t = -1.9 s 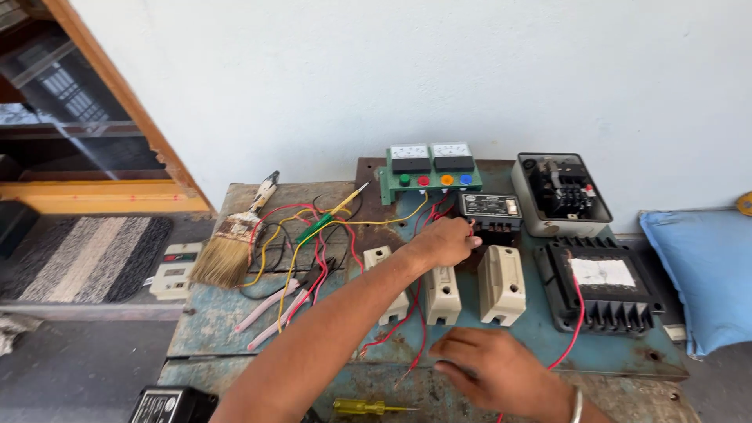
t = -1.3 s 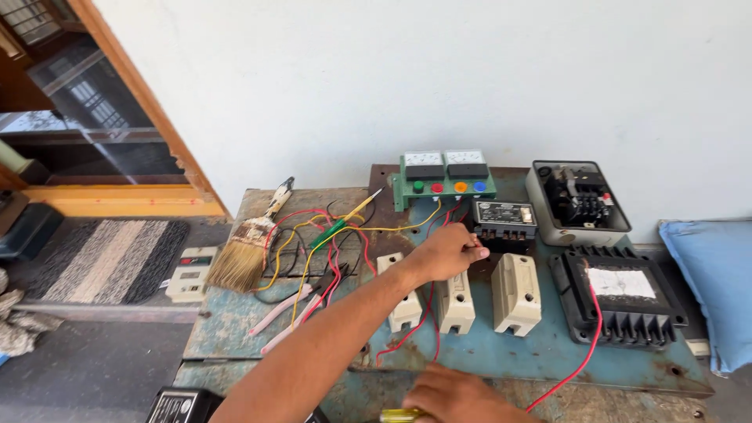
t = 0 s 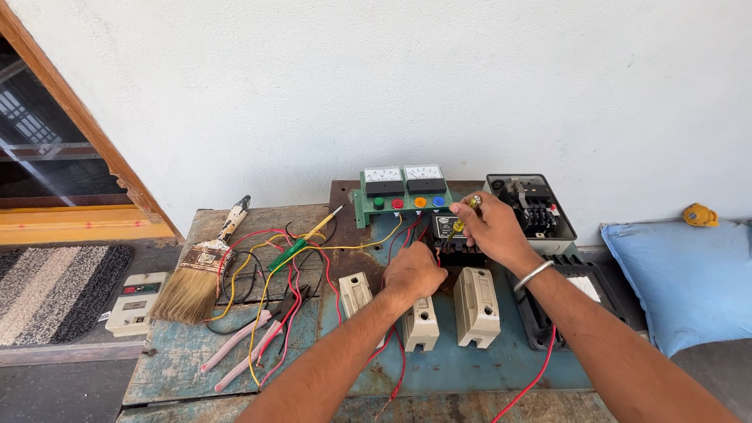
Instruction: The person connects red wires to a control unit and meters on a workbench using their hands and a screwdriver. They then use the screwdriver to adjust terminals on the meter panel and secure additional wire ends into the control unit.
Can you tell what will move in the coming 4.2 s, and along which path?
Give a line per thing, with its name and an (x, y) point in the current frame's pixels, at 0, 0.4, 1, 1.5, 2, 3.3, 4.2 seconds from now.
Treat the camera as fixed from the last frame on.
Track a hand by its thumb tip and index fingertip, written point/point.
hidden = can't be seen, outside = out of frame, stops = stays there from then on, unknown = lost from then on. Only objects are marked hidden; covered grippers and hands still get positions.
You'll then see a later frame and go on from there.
small yellow screwdriver: (462, 221) (457, 218) (454, 223) (458, 229) (462, 225) (492, 355) (492, 355)
coiled red wire: (438, 258) (439, 255) (438, 257) (439, 266) (441, 260) hidden (467, 250)
left hand: (442, 275)/(427, 270) (445, 275)/(429, 273) (444, 276)/(431, 275) (450, 283)/(429, 279) (447, 271)/(436, 282) (443, 251)/(445, 249) (446, 266)/(456, 252)
right hand: (451, 206)/(459, 214) (435, 218)/(463, 219) (446, 210)/(469, 204) (448, 221)/(466, 214) (453, 213)/(471, 215) (504, 297)/(500, 275) (476, 248)/(478, 257)

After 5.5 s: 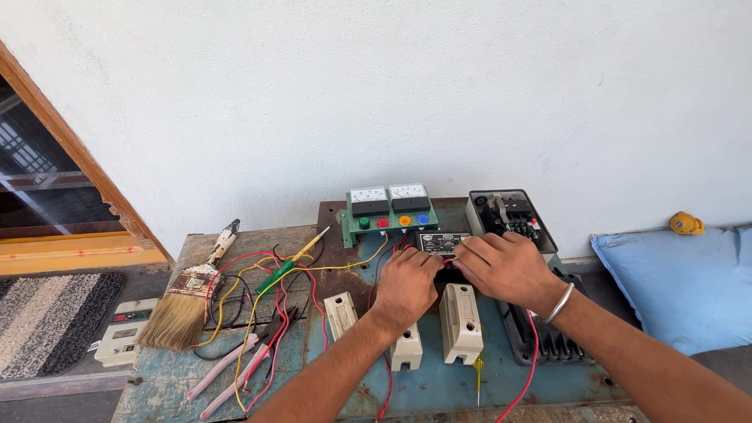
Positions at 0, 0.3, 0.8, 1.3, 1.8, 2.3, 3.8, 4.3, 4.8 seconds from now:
coiled red wire: (447, 261) (445, 261) (447, 261) (447, 260) (444, 258) (448, 262) (442, 260) (424, 273) (429, 272)
left hand: (424, 275)/(436, 263) (425, 275)/(437, 262) (427, 277)/(437, 260) (425, 272)/(436, 261) (430, 267)/(435, 261) (426, 276)/(437, 263) (436, 269)/(434, 268) (423, 280)/(416, 285) (432, 273)/(426, 285)
right hand: (459, 263)/(460, 251) (467, 265)/(453, 254) (457, 262)/(456, 265) (462, 262)/(466, 259) (458, 268)/(459, 247) (456, 266)/(457, 269) (459, 247)/(466, 258) (446, 258)/(445, 267) (455, 264)/(452, 269)

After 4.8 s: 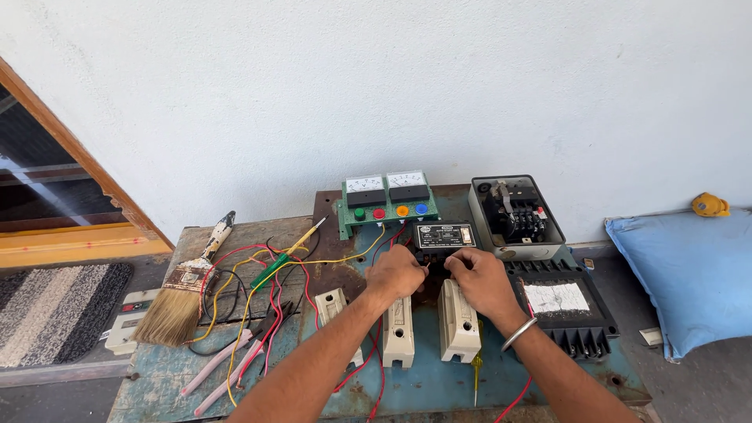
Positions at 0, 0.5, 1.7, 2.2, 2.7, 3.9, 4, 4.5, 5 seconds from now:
left hand: (428, 270)/(422, 283) (425, 275)/(418, 277) (419, 278)/(412, 276) (415, 271)/(411, 271) (425, 270)/(412, 272) (420, 263)/(425, 267) (424, 265)/(428, 272) (434, 266)/(417, 276) (431, 267)/(421, 282)
right hand: (451, 261)/(449, 265) (450, 261)/(447, 266) (449, 261)/(449, 267) (448, 261)/(448, 266) (444, 264)/(443, 268) (444, 265)/(443, 268) (442, 270)/(440, 272) (429, 275)/(427, 284) (433, 278)/(425, 280)

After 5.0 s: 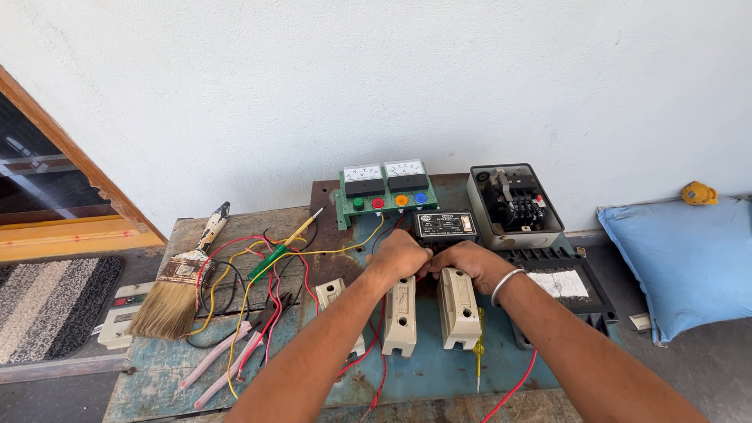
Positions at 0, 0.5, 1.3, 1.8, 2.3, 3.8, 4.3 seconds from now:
left hand: (432, 256)/(422, 271) (429, 274)/(418, 267) (428, 261)/(423, 269) (424, 252)/(425, 265) (431, 254)/(428, 269) stops
right hand: (434, 267)/(426, 269) (430, 258)/(429, 265) (462, 251)/(453, 259) (463, 256)/(452, 271) (464, 256)/(453, 272) (435, 245)/(433, 237) (432, 247)/(434, 236)

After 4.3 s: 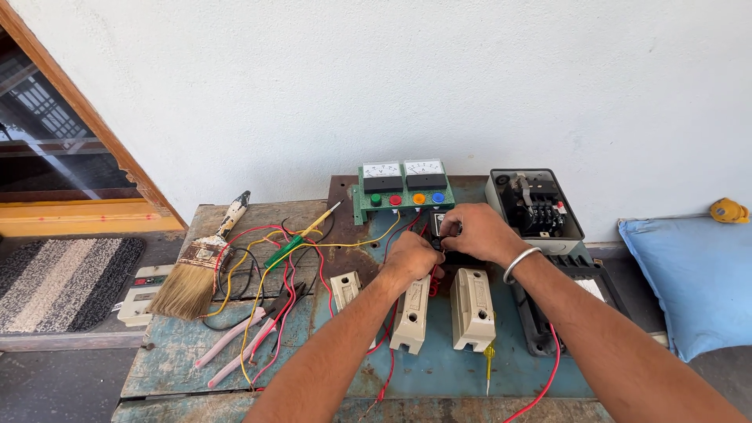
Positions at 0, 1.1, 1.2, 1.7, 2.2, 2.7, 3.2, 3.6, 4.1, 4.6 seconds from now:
green-handled screwdriver: (302, 235) (302, 235) (302, 235) (302, 235) (303, 239) (286, 191) (425, 188) (423, 191) (428, 190) (451, 198)
coiled red wire: (436, 275) (435, 290) (437, 291) (430, 276) (432, 279) (432, 273) stops
left hand: (441, 258)/(437, 264) (440, 263)/(429, 259) (443, 264)/(433, 261) (377, 205)/(373, 216) (281, 263)/(276, 253) (286, 190)/(278, 192) (431, 161)/(415, 170) (431, 164)/(415, 175) (436, 168)/(418, 169) (464, 180)/(465, 176)
right hand: (445, 245)/(447, 235) (445, 254)/(457, 244) (446, 255)/(458, 245) (444, 254)/(458, 244) (445, 255)/(460, 245) (445, 249)/(459, 239) stops

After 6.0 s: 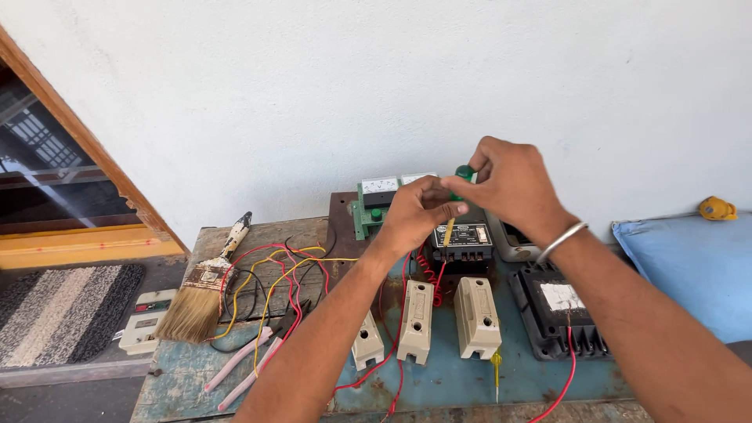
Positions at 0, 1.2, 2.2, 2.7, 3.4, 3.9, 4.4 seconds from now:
left hand: (461, 207)/(460, 193) (453, 218)/(463, 205) (465, 220)/(466, 214) (434, 268)/(439, 239) (430, 263)/(438, 240) stops
right hand: (448, 183)/(477, 175) (451, 193)/(449, 173) (435, 170)/(441, 174) (445, 138)/(440, 182) (445, 149)/(447, 184) (488, 145)/(471, 187) (466, 139)/(466, 176)

